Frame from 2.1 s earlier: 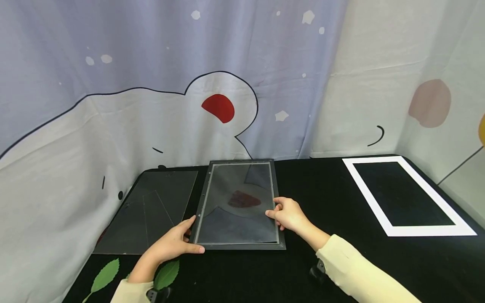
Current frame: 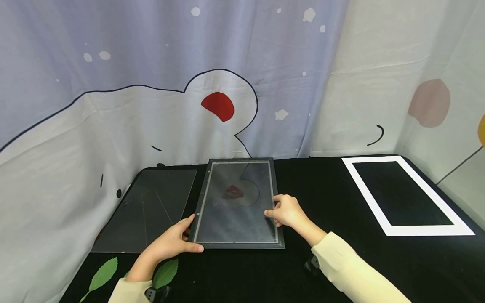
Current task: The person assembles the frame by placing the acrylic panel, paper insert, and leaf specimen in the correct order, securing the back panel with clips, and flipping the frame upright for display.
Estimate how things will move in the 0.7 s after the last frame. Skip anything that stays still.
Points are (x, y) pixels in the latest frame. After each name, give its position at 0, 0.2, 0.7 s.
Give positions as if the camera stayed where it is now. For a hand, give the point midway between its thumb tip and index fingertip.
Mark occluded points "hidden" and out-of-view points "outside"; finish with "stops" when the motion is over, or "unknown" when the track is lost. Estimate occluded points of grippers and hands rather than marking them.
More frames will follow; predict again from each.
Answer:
right hand: (266, 205) (266, 205) (277, 198)

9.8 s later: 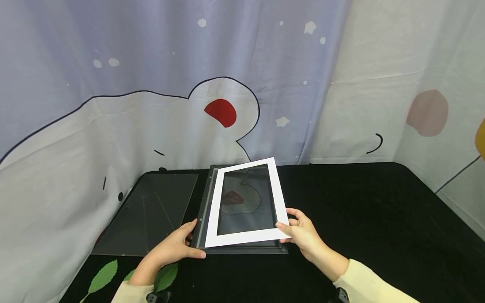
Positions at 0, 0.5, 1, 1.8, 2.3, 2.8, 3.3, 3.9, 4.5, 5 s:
left hand: (199, 235) (200, 234) (200, 235) (200, 234) (200, 234) (200, 234) (200, 235) (199, 233) (181, 231) (163, 255)
right hand: (277, 216) (272, 220) (267, 222) (269, 226) (271, 226) (274, 220) (276, 223) (278, 229) stops

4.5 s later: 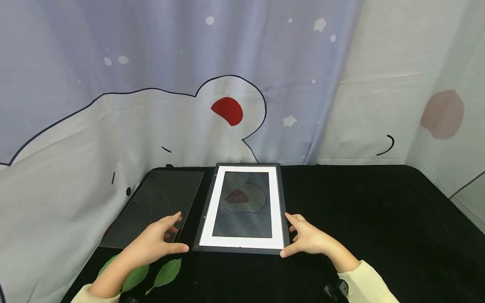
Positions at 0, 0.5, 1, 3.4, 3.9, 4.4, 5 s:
green leaf: (167, 273) (167, 273) (167, 273) hidden (170, 272) (178, 251) (201, 217)
left hand: (184, 228) (167, 250) (156, 274) unknown

